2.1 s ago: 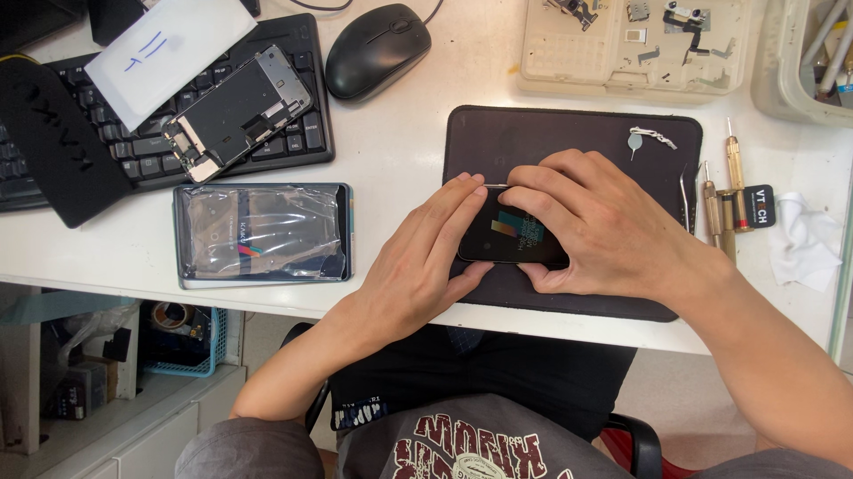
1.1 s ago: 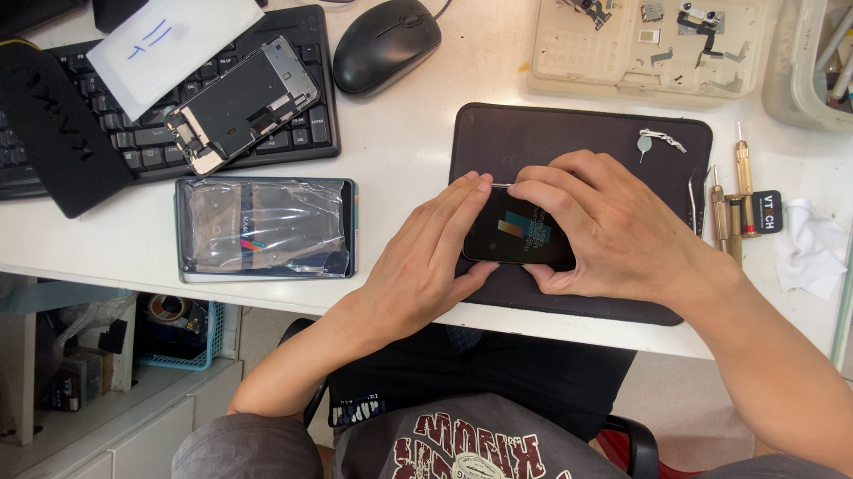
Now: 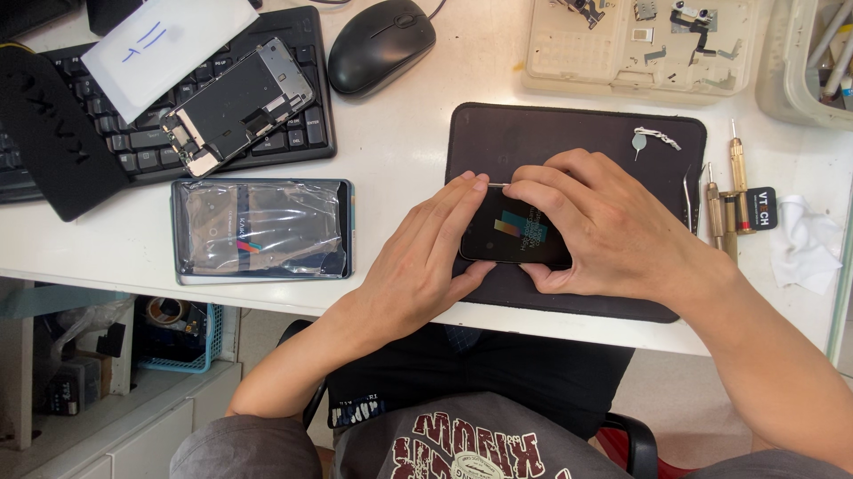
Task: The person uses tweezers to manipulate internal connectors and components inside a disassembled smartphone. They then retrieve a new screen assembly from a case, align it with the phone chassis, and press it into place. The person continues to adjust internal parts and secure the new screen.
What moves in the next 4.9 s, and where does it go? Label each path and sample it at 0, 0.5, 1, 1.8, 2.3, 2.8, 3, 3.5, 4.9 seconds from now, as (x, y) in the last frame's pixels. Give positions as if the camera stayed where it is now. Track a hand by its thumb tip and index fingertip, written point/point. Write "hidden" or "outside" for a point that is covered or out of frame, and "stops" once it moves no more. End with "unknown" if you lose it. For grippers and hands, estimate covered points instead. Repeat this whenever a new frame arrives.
black phone screen assembly: (534, 226) (534, 228) (533, 227) (531, 228) (532, 226) (532, 231) (531, 235) (528, 235) (540, 206)
left hand: (485, 266)/(479, 183) (485, 267)/(479, 185) (485, 265)/(479, 185) (484, 265)/(478, 185) (485, 265)/(473, 183) (490, 278)/(478, 184) (491, 280)/(479, 185) (489, 280)/(476, 184) (555, 275)/(545, 226)
right hand: (529, 265)/(511, 189) (529, 265)/(512, 189) (528, 265)/(510, 193) (528, 269)/(510, 192) (529, 267)/(516, 192) (531, 272)/(511, 193) (531, 275)/(508, 192) (532, 280)/(509, 191) (552, 217)/(540, 187)

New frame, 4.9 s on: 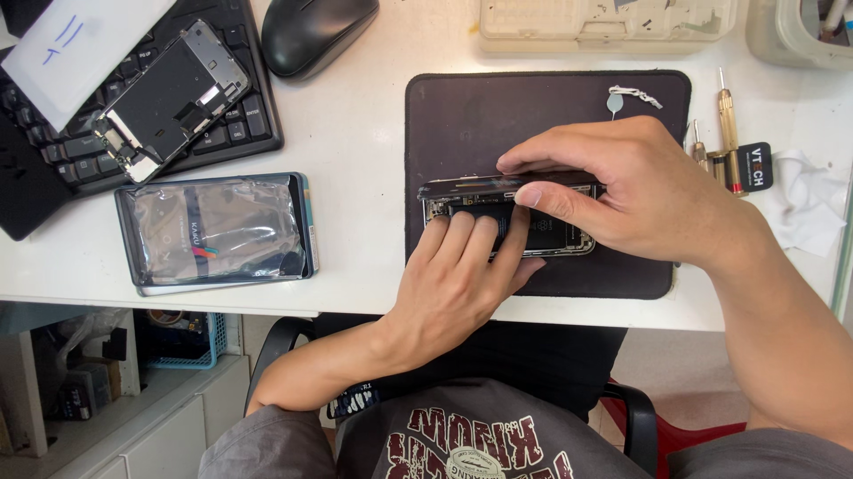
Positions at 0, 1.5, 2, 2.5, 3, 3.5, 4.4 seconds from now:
black phone screen assembly: (509, 185) (510, 181) (517, 183) (519, 182) (515, 181) (510, 182) (516, 168)
left hand: (534, 258)/(518, 206) (473, 271)/(458, 196) (463, 278)/(466, 194) (445, 278)/(473, 191) (450, 294)/(446, 232) (458, 283)/(485, 190) (458, 271)/(468, 184)
right hand: (522, 197)/(508, 163) (532, 206)/(519, 170) (537, 207)/(523, 173) (538, 207)/(526, 173) (536, 203)/(526, 172) (528, 202)/(521, 171) (571, 227)/(538, 198)

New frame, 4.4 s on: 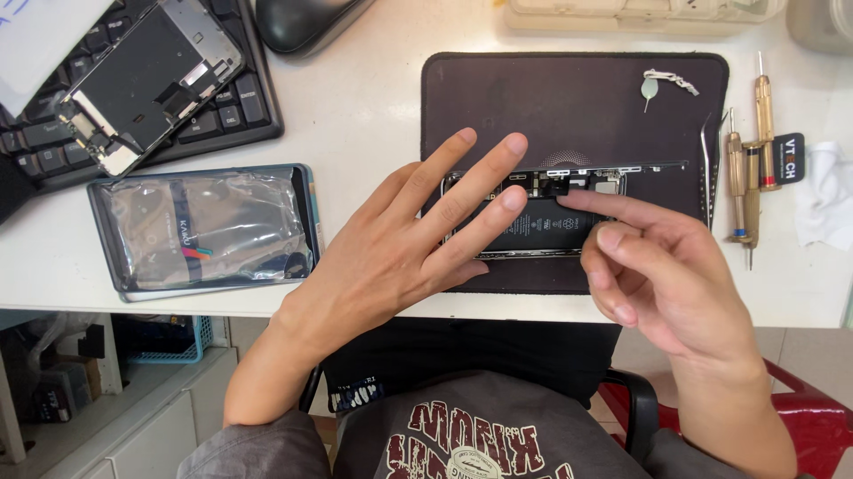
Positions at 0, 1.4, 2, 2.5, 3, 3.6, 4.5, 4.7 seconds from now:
left hand: (484, 276)/(523, 190) (485, 283)/(511, 175) (486, 280)/(510, 171) (486, 279)/(512, 171) (486, 276)/(515, 168) (486, 278)/(512, 173) (485, 284)/(506, 188) (483, 279)/(509, 190)
right hand: (611, 233)/(572, 197) (600, 256)/(559, 207) (612, 239)/(567, 203) (617, 232)/(567, 202) (606, 238)/(601, 208) (563, 220)/(558, 197) (569, 220)/(564, 207) (548, 241)/(535, 231)

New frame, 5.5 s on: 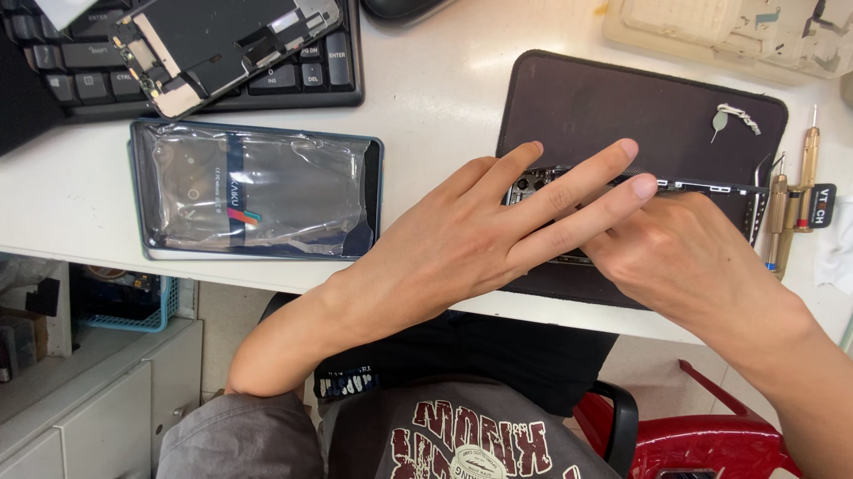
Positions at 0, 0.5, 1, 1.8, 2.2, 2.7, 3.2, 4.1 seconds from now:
black phone screen assembly: (660, 185) (663, 188) (663, 184) (659, 185) (658, 185) (653, 182) (652, 180) (636, 182)
left hand: (527, 216)/(614, 198) (530, 213)/(619, 193) (524, 202)/(605, 195) (519, 204)/(612, 192) (510, 202)/(600, 196) (506, 203)/(598, 195) (506, 200)/(599, 195) (500, 209)/(593, 179)
right hand: (626, 227)/(630, 233) (610, 225)/(615, 227) (618, 222)/(631, 231) (623, 218)/(635, 232) (623, 231)/(638, 244) (612, 216)/(615, 217) (624, 218)/(640, 229) (613, 234)/(600, 222)

